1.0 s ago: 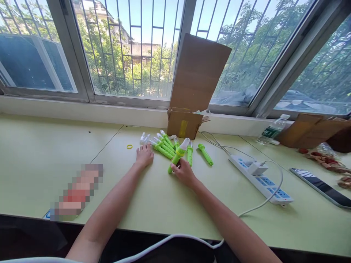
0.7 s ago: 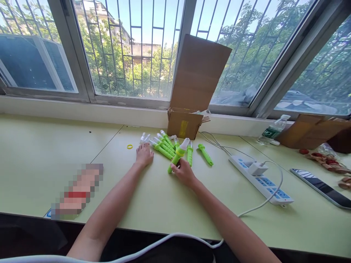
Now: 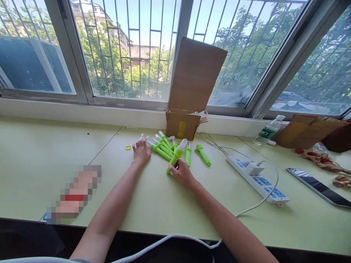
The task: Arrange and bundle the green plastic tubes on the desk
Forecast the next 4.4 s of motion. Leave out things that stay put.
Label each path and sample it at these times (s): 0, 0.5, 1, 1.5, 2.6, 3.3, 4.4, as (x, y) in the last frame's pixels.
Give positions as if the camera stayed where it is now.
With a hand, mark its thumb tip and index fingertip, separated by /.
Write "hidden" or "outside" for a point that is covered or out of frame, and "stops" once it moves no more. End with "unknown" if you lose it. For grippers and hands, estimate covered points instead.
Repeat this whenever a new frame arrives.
green plastic tube with white tip: (177, 156) (176, 156) (177, 156) (176, 156) (175, 154) (169, 154) (167, 156)
clear plastic cap: (141, 137) (134, 139) (125, 140) (123, 140) (148, 142) (152, 143) (153, 150)
white nozzle with clear cover: (146, 139) (144, 141) (140, 140) (135, 141) hidden hidden hidden
left hand: (149, 150)/(146, 140) (149, 150)/(147, 141) (141, 146)/(138, 139) (136, 147)/(130, 144) (150, 143)/(148, 140) (147, 140)/(149, 142) (153, 146)/(151, 150)
right hand: (170, 166)/(170, 165) (170, 165)/(171, 165) (170, 165)/(171, 165) (170, 166)/(170, 165) (175, 164)/(175, 164) (176, 166)/(175, 166) (172, 161)/(175, 155)

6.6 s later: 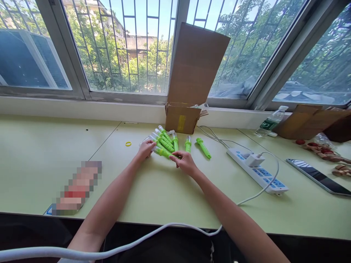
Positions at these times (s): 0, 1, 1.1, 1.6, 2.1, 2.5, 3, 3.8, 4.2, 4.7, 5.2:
green plastic tube with white tip: (166, 154) (167, 152) (166, 153) (166, 153) (170, 152) (170, 155) (171, 152) (173, 157) stops
left hand: (157, 144)/(155, 147) (154, 144)/(153, 145) (154, 143)/(154, 145) (155, 143)/(155, 144) (164, 160)/(161, 159) (159, 156)/(160, 155) (158, 153)/(159, 152) (161, 149)/(163, 152) (164, 165)/(162, 164) (164, 155)/(165, 154) (165, 166)/(163, 165)
right hand: (169, 157)/(171, 158) (173, 155)/(173, 153) (172, 155)/(172, 156) (172, 156)/(171, 154) (181, 153)/(176, 148) (179, 158)/(180, 158) (180, 154)/(178, 152) (178, 163)/(179, 165) (182, 153)/(181, 155) (183, 164)/(182, 164) (183, 153)/(181, 156)

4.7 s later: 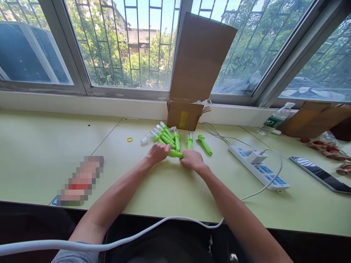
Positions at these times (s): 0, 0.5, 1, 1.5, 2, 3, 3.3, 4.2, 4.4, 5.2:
green plastic tube with white tip: (175, 153) (173, 154) (176, 155) (173, 154) (175, 154) (170, 143) (185, 137) (185, 143) stops
clear plastic cap: hidden hidden hidden hidden hidden (159, 135) (179, 128) (182, 136) stops
green plastic tube with white tip: (190, 141) (190, 141) (190, 141) (190, 141) (190, 141) (190, 141) (190, 141) (198, 138) (197, 138) (195, 142)
left hand: (165, 151)/(167, 151) (166, 162)/(165, 161) (166, 155)/(167, 153) (167, 163)/(166, 162) (167, 157)/(166, 154) (155, 141)/(154, 131) (157, 143)/(154, 133) (156, 145)/(153, 140) stops
right hand: (184, 160)/(184, 161) (184, 149)/(183, 152) (185, 160)/(185, 159) (184, 151)/(182, 152) (184, 155)/(184, 155) (178, 152)/(175, 143) (189, 147)/(189, 138) (187, 149)/(187, 143) (188, 148)/(191, 142) (184, 150)/(186, 145)

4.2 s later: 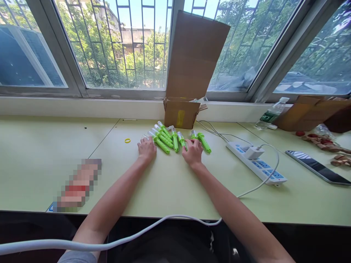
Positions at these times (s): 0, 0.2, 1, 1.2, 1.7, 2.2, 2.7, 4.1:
green plastic tube without tip: (205, 143) (205, 143) (205, 143) (204, 143) (203, 143) (201, 143) (198, 134) (186, 141)
left hand: (153, 145)/(151, 140) (154, 144)/(151, 139) (152, 144)/(149, 140) (151, 144)/(149, 139) (152, 139)/(146, 136) (135, 143)/(134, 138) (134, 141)/(136, 137) (146, 137)/(148, 133)
right hand: (185, 147)/(185, 141) (185, 147)/(188, 140) (182, 149)/(184, 144) (190, 143)/(193, 139) (200, 146)/(201, 142) (202, 149)/(204, 141) (198, 141)/(200, 137) (187, 146)/(189, 146)

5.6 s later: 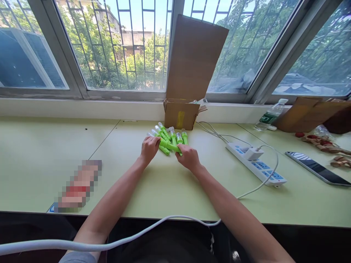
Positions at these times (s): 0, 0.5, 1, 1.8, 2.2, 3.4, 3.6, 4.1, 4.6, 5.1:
green plastic tube without tip: (171, 146) (173, 146) (174, 146) (177, 158) (179, 158) stops
small yellow ring: hidden (162, 141) (164, 141) (170, 145) (169, 147) (170, 145) (171, 146) (170, 146) (172, 145) (173, 143)
left hand: (159, 141)/(161, 141) (162, 142)/(163, 140) (165, 145)/(165, 142) (170, 149)/(171, 144) (170, 151)/(167, 148) (173, 151)/(167, 147) (173, 150)/(168, 147) (173, 152)/(167, 149) (174, 148)/(170, 148) (174, 146)/(169, 146)
right hand: (178, 153)/(177, 150) (181, 151)/(178, 146) (182, 150)/(179, 146) (169, 155)/(170, 143) (169, 156)/(169, 145) (171, 156)/(171, 144) (171, 155)/(171, 144) (170, 156)/(171, 146) (171, 154)/(171, 143) (171, 151)/(172, 141)

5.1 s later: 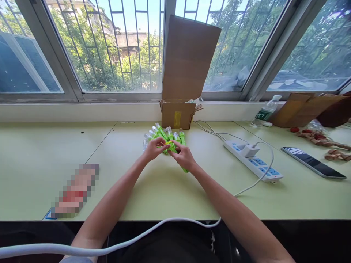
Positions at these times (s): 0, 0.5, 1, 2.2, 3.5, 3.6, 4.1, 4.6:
green plastic tube without tip: (177, 155) (178, 155) (178, 155) (179, 156) (174, 150) (174, 150) (173, 146) (173, 147)
right hand: (169, 151)/(170, 141) (169, 151)/(172, 139) (171, 150)/(172, 139) (172, 149)/(172, 149) (169, 154)/(173, 153) (169, 155)/(171, 153) (169, 150)/(174, 149) (169, 149)/(172, 152)

